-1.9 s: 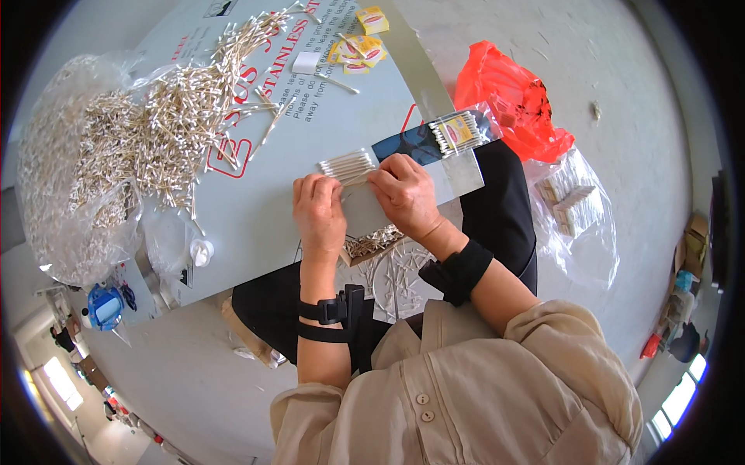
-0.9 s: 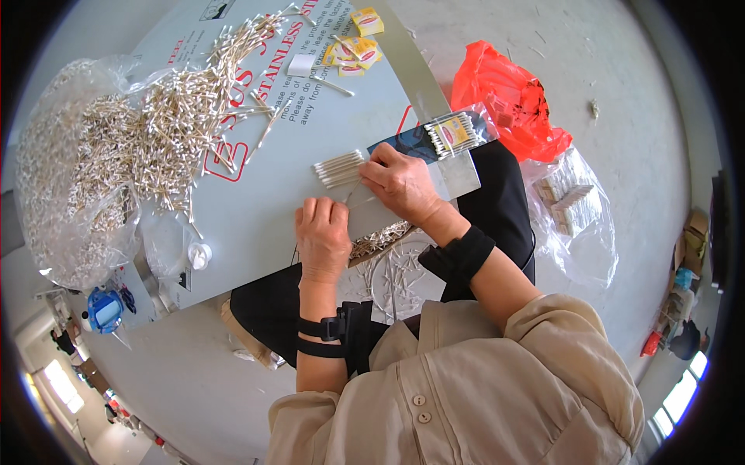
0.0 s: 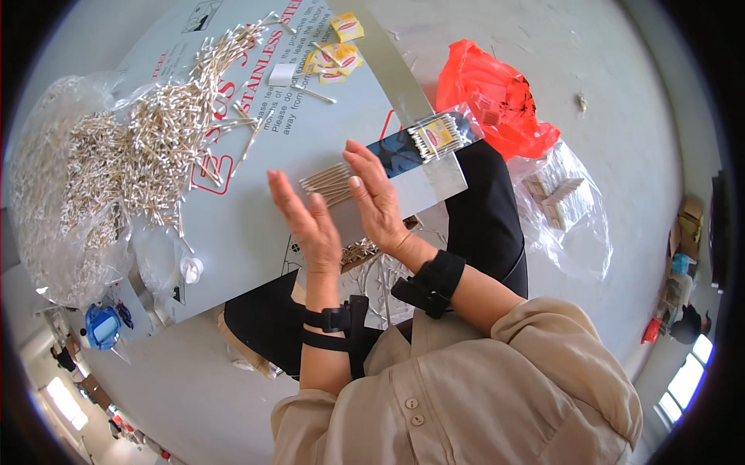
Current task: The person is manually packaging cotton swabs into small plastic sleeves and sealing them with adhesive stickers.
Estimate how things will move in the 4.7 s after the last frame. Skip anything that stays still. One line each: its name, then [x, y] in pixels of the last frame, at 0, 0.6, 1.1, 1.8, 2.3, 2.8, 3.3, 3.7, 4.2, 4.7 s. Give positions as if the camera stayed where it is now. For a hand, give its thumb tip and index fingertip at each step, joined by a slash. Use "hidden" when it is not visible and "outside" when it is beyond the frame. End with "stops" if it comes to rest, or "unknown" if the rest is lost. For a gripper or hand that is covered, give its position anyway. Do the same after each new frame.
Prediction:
small bunch of cotton swabs: hidden hidden hidden hidden hidden [247, 116] [313, 143] [302, 156] hidden hidden
left hand: [324, 191]/[281, 170] [256, 170]/[241, 158] [286, 164]/[284, 160] [284, 160]/[275, 154] [308, 204]/[302, 208] [244, 119]/[241, 107] [311, 118]/[307, 112] [289, 139]/[286, 140] [358, 197]/[326, 157] [287, 176]/[266, 155]
right hand: [350, 180]/[346, 154] [374, 161]/[365, 149] [363, 170]/[359, 159] [360, 179]/[355, 162] [363, 168]/[359, 156] [359, 176]/[356, 161] [360, 176]/[356, 161] [362, 172]/[356, 159] [374, 157]/[361, 140] [353, 133]/[342, 115]

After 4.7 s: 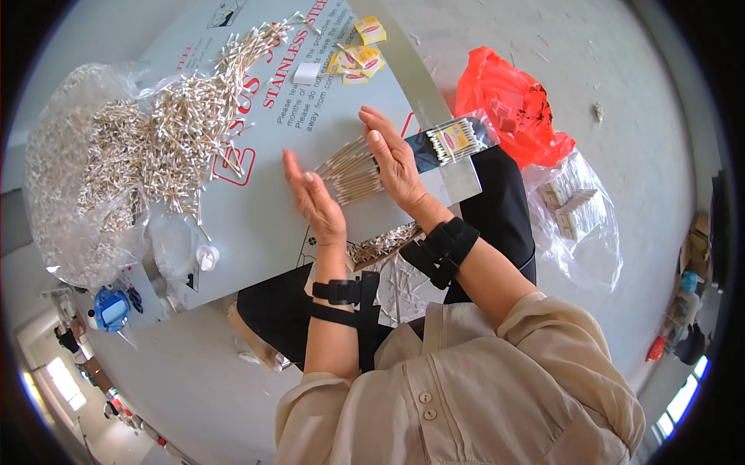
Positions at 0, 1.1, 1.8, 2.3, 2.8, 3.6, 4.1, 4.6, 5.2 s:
row of wooden cotton swabs: [349, 172] [366, 172] [354, 177] [365, 174] stops
left hand: [308, 172]/[288, 150] [355, 178]/[318, 146] [321, 174]/[291, 152] [349, 173]/[349, 168] [346, 173]/[347, 169] [325, 171]/[304, 149] [368, 197]/[367, 192] [337, 197]/[328, 181] [377, 189]/[338, 158]
right hand: [373, 133]/[363, 115] [394, 128]/[372, 119] [388, 151]/[372, 133] [387, 145]/[371, 132] [386, 145]/[369, 133] [391, 140]/[376, 122] [397, 194]/[396, 185] [391, 185]/[397, 187] [403, 164]/[396, 149]

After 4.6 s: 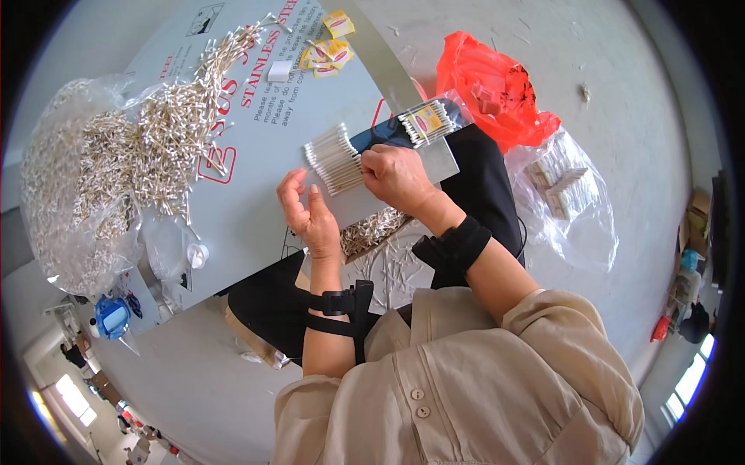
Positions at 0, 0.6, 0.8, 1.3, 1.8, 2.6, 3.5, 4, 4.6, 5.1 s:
left hand: [316, 187]/[306, 172] [354, 176]/[314, 148] [305, 163]/[278, 147] [310, 156]/[289, 138] [371, 195]/[335, 158] [374, 192]/[336, 157] unknown
right hand: [369, 172]/[375, 173] [377, 150]/[371, 136] [362, 140]/[358, 117] [350, 133]/[346, 113] [380, 173]/[378, 169] [376, 173]/[371, 165] [371, 165]/[369, 162] [371, 163]/[369, 161] [370, 159]/[361, 152] [359, 148]/[353, 143]

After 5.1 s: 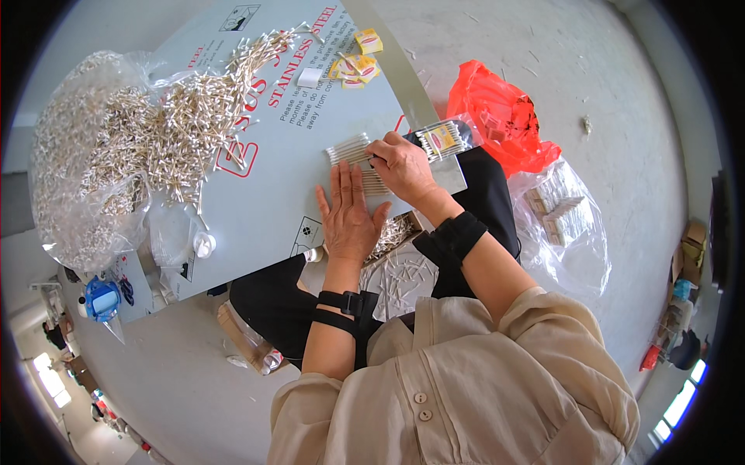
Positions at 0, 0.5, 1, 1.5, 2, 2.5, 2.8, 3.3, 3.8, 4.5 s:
row of wooden cotton swabs: [361, 170] [366, 174] [368, 181] [369, 175] [397, 163] [402, 160] [398, 157] [400, 160] [399, 159] [410, 157]
left hand: [384, 203]/[354, 166] [382, 203]/[354, 164] [371, 192]/[346, 159] [350, 166]/[349, 149] [383, 156]/[367, 135] [418, 184]/[387, 144] [421, 180]/[388, 138] [420, 180]/[389, 139] [418, 180]/[386, 139] [404, 147]/[405, 143]
right hand: [376, 159]/[371, 154] [370, 157]/[370, 153] [387, 156]/[384, 145] [387, 158]/[383, 139] [419, 138]/[414, 123] [438, 155]/[433, 137] [436, 158]/[428, 133] [465, 140]/[464, 120] [460, 136]/[461, 130] [448, 131]/[447, 133]

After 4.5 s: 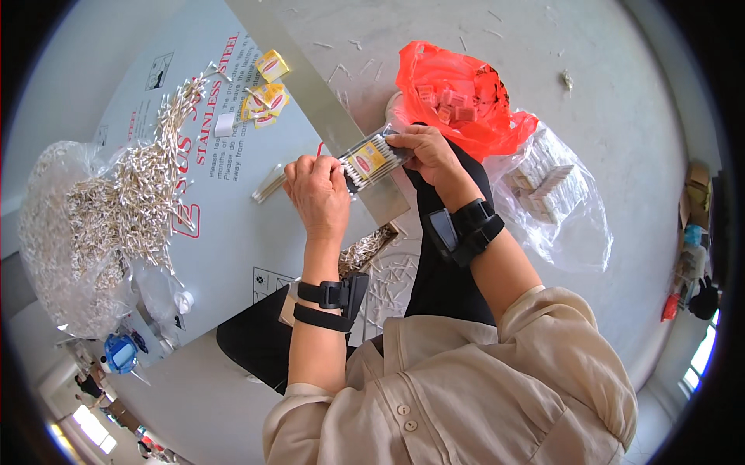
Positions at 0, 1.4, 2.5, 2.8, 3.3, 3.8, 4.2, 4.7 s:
row of wooden cotton swabs: [346, 180] [342, 185] hidden hidden [319, 186] [332, 187] stops
clear swab sleeve with yellow label: [370, 159] [362, 163] [352, 167] [351, 168] [359, 163] [364, 158] [365, 154] [357, 166]
left hand: [338, 171]/[337, 167] [333, 172]/[331, 171] [372, 196]/[319, 165] [373, 197]/[317, 166] [389, 201]/[335, 161] [402, 201]/[360, 157] [402, 201]/[355, 155] [349, 199]/[308, 164]
right hand: [389, 136]/[390, 138] [377, 135]/[375, 138] [371, 152]/[376, 159] [370, 154]/[373, 158] [373, 166]/[375, 166] [373, 166]/[392, 174] [370, 165]/[387, 173] [380, 156]/[378, 157]

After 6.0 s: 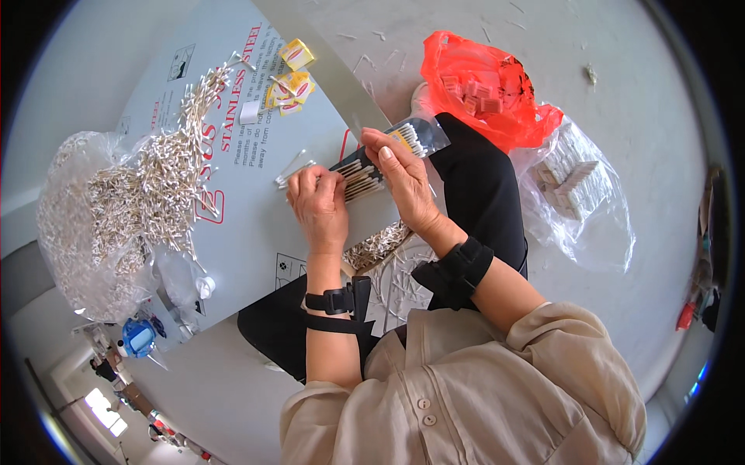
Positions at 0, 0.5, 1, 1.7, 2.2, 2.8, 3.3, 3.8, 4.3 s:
left hand: [340, 185]/[339, 179] [326, 182]/[327, 180] [368, 188]/[342, 156] [297, 185]/[290, 159] [302, 172]/[298, 157] [324, 182]/[315, 164] [316, 179]/[310, 158] [315, 170]/[318, 153] [361, 185]/[332, 154]
right hand: [382, 150]/[365, 135] [376, 155]/[360, 141] [372, 155]/[357, 143] [367, 165]/[353, 149] [367, 164]/[353, 149] [365, 167]/[352, 150] [363, 160]/[348, 144] [360, 152]/[346, 142] [375, 176]/[353, 145]

